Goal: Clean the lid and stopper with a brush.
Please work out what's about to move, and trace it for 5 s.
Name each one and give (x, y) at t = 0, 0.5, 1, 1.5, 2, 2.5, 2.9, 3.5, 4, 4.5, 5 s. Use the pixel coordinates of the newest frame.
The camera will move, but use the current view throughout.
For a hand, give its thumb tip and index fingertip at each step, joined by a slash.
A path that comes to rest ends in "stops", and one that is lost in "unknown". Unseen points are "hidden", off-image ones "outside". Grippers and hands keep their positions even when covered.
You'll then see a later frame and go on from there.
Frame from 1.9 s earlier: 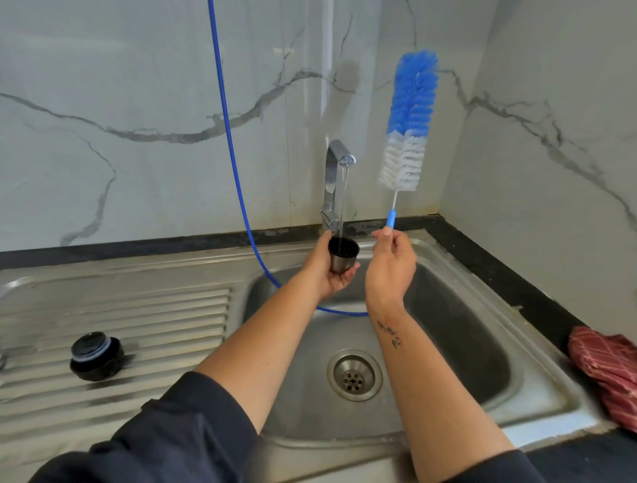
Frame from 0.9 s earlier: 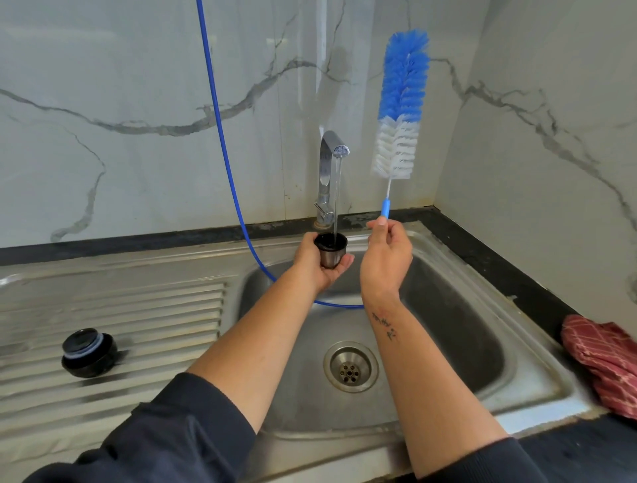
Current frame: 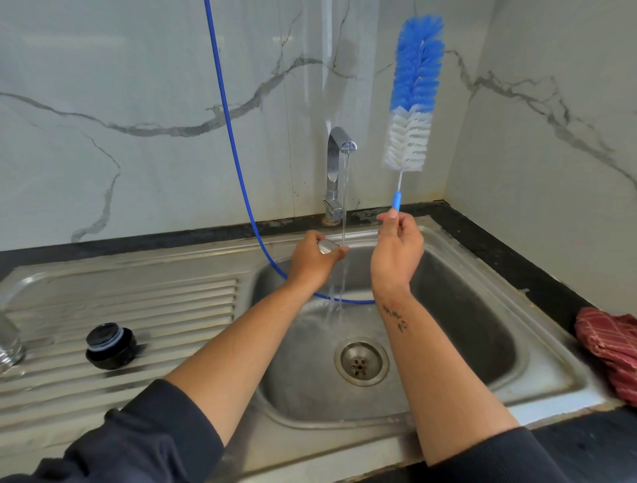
blue and white bottle brush: (408, 138) (414, 137) (287, 167) (234, 241) (223, 260) (222, 255) (221, 249) (220, 254) (214, 267) (209, 260) (239, 252)
small steel cup lid: (327, 247) (344, 255) (229, 247) (131, 246) (125, 253) (129, 258) (118, 231) (113, 225) (115, 234) (115, 238) (89, 245)
left hand: (346, 247)/(326, 237) (342, 233)/(341, 245) (206, 215)/(242, 238) (109, 208)/(131, 229) (120, 217)/(124, 238) (135, 226)/(130, 247) (129, 204)/(128, 225) (130, 202)/(126, 214) (136, 212)/(132, 221) (131, 211)/(130, 229) (92, 216)/(93, 243)
right hand: (396, 212)/(378, 220) (401, 209)/(379, 217) (333, 222)/(326, 233) (300, 252)/(295, 245) (289, 263)/(285, 264) (284, 256)/(292, 259) (281, 260)/(296, 274) (275, 273)/(285, 290) (271, 279)/(266, 294) (271, 274)/(270, 282) (297, 266)/(296, 252)

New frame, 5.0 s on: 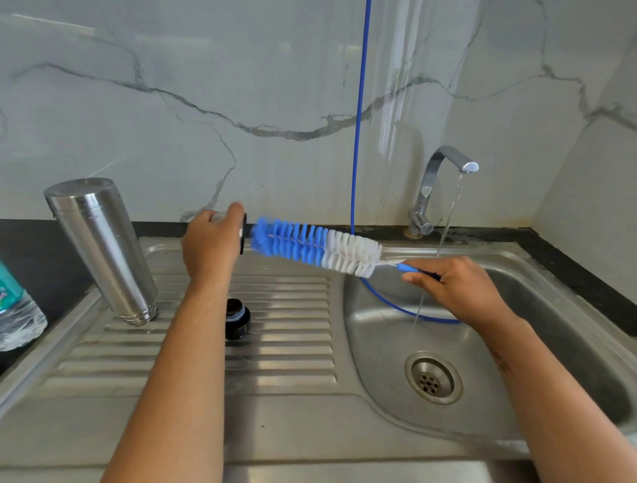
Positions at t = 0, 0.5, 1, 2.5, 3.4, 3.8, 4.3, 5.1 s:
blue and white bottle brush: (347, 253) (312, 208) (292, 232) (312, 204) (312, 206) (301, 216) (315, 206) (301, 222)
small steel cup lid: (231, 229) (279, 213) (241, 212) (279, 211) (272, 205) (259, 209) (280, 210) (254, 209)
left hand: (238, 204)/(234, 227) (266, 184)/(284, 200) (245, 189)/(255, 193) (266, 184)/(283, 186) (278, 182)/(286, 183) (271, 186)/(279, 188) stops
right hand: (405, 275)/(400, 261) (357, 271)/(341, 249) (339, 278)/(327, 257) (356, 269)/(342, 249) (353, 271)/(341, 250) (348, 274)/(334, 253) (360, 266)/(349, 247) (352, 273)/(336, 259)

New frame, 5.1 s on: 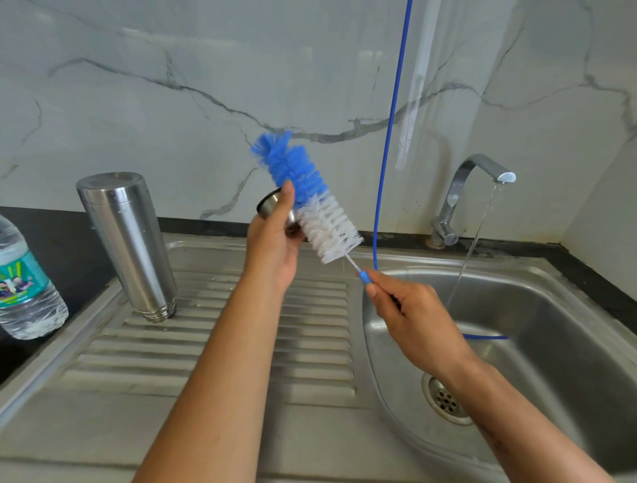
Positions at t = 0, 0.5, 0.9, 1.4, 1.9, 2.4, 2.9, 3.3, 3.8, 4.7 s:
blue and white bottle brush: (327, 226) (355, 204) (333, 224) (342, 215) (338, 221) (340, 215) (351, 213) (350, 209) (365, 204) (362, 199)
small steel cup lid: (280, 210) (318, 215) (287, 212) (296, 215) (296, 205) (296, 212) (319, 212) (311, 209) (326, 216) (333, 208)
left hand: (303, 188)/(308, 193) (322, 197)/(327, 197) (297, 189)/(306, 190) (313, 192)/(310, 194) (298, 184)/(314, 189) (309, 190)/(314, 196) (312, 189)/(328, 195) (309, 187)/(324, 196) (329, 199)/(327, 213) (335, 200)/(340, 205)
right hand: (379, 282)/(362, 266) (396, 270)/(380, 256) (383, 281)/(370, 281) (389, 275)/(372, 265) (381, 280)/(364, 279) (388, 275)/(369, 267) (390, 275)/(372, 278) (391, 273)/(373, 259) (401, 270)/(384, 262) (393, 270)/(374, 265)

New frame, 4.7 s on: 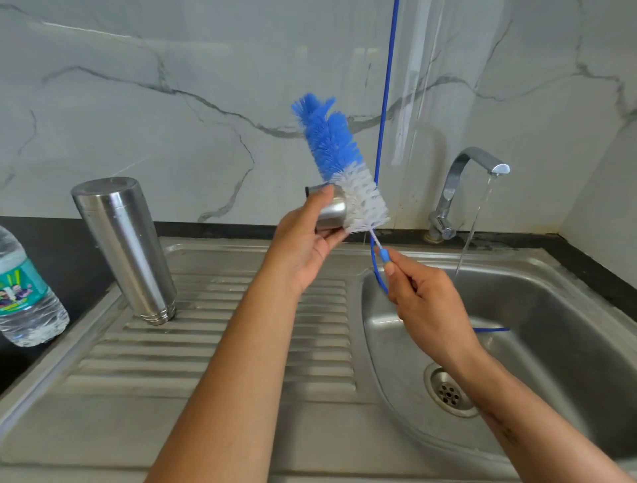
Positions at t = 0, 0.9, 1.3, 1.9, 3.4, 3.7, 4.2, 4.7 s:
blue and white bottle brush: (356, 196) (339, 212) (369, 200) (367, 204) (587, 157) (584, 157) (571, 152) (559, 152)
small steel cup lid: (326, 206) (302, 213) (306, 261) (308, 283) stops
black flask stopper: hidden hidden (256, 326) (256, 326) (470, 251) (468, 259) (472, 248) (447, 272)
left hand: (329, 198)/(335, 202) (310, 200)/(314, 200) (318, 269)/(315, 264) (325, 299)/(308, 276) (484, 242)/(474, 247) (466, 241)/(470, 258) (484, 258)/(462, 244) (449, 291)/(438, 261)
right hand: (390, 265)/(370, 262) (391, 268)/(377, 276) (408, 258)/(390, 251) (406, 260)/(389, 254) (552, 231)/(528, 221) (550, 231)/(526, 220) (544, 228)/(520, 218) (536, 226)/(513, 218)

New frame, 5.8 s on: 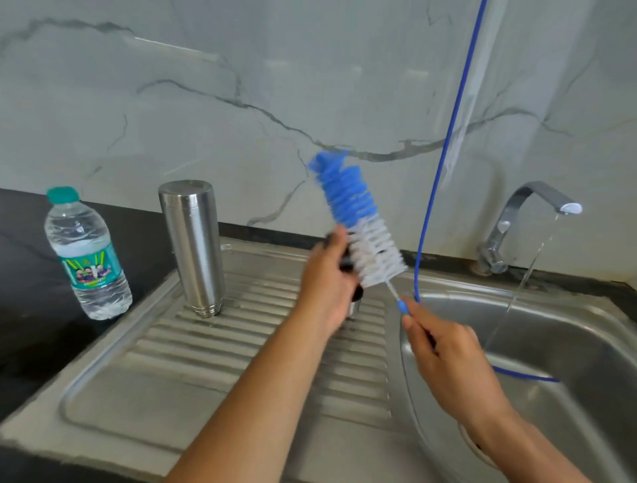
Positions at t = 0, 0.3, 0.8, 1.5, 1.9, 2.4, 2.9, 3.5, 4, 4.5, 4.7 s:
blue and white bottle brush: (373, 249) (384, 244) (363, 257) (376, 245) (371, 248) (362, 258) (374, 243) (376, 249) (376, 250) (366, 259) (392, 236)
black flask stopper: (340, 251) (356, 250) (328, 256) (347, 256) (329, 244) (325, 256) (334, 248) (340, 247) (341, 256) (324, 244) (367, 261)
left hand: (340, 228)/(356, 228) (345, 229)/(363, 228) (322, 225)/(338, 228) (344, 230)/(355, 231) (319, 226)/(334, 226) (327, 227)/(345, 227) (340, 229)/(353, 226) (351, 237)/(362, 236) (345, 236)/(358, 232) (343, 233)/(356, 228) (369, 246)/(379, 241)
right hand: (407, 320)/(389, 299) (416, 317)/(399, 293) (407, 321)/(385, 310) (411, 318)/(394, 306) (418, 315)/(398, 300) (412, 318)/(395, 311) (421, 311)/(403, 303) (424, 313)/(406, 304) (420, 314)/(400, 301) (417, 316)/(397, 308) (425, 309)/(406, 301)

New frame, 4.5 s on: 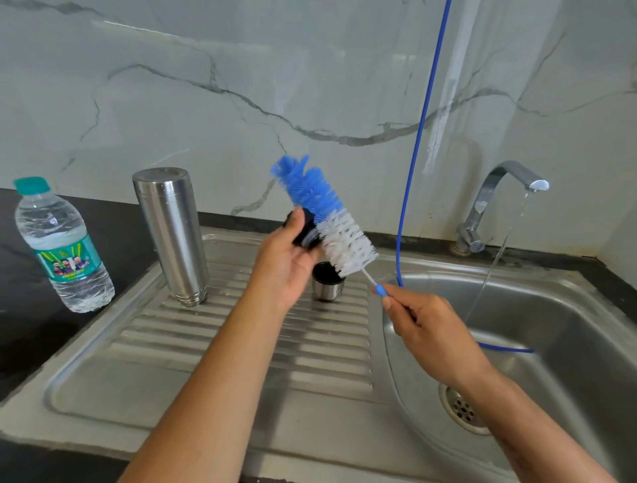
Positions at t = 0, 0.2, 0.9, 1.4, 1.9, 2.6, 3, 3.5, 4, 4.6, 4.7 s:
blue and white bottle brush: (344, 241) (369, 218) (345, 239) (334, 246) (342, 243) (358, 229) (330, 250) (342, 237) (326, 247) (362, 231) (361, 234)
black flask stopper: (304, 228) (346, 243) (330, 266) (296, 243) (321, 256) (298, 250) (284, 240) (313, 252) (280, 242) (278, 250) (279, 257)
left hand: (321, 215)/(334, 211) (346, 227)/(357, 223) (351, 280)/(344, 251) (327, 259)/(311, 224) (328, 264)/(310, 222) (298, 231)/(300, 239) (295, 228)/(301, 229) (314, 237)/(321, 236) (294, 227)/(300, 225) (300, 252)/(273, 240) (302, 266)/(279, 251)
right hand: (394, 294)/(375, 287) (402, 287)/(383, 280) (395, 295)/(375, 276) (387, 301)/(371, 284) (386, 299)/(371, 298) (399, 290)/(381, 288) (380, 304)/(364, 293) (385, 299)/(366, 282) (380, 303)/(361, 287) (402, 290)/(384, 283) (402, 291)/(383, 285)

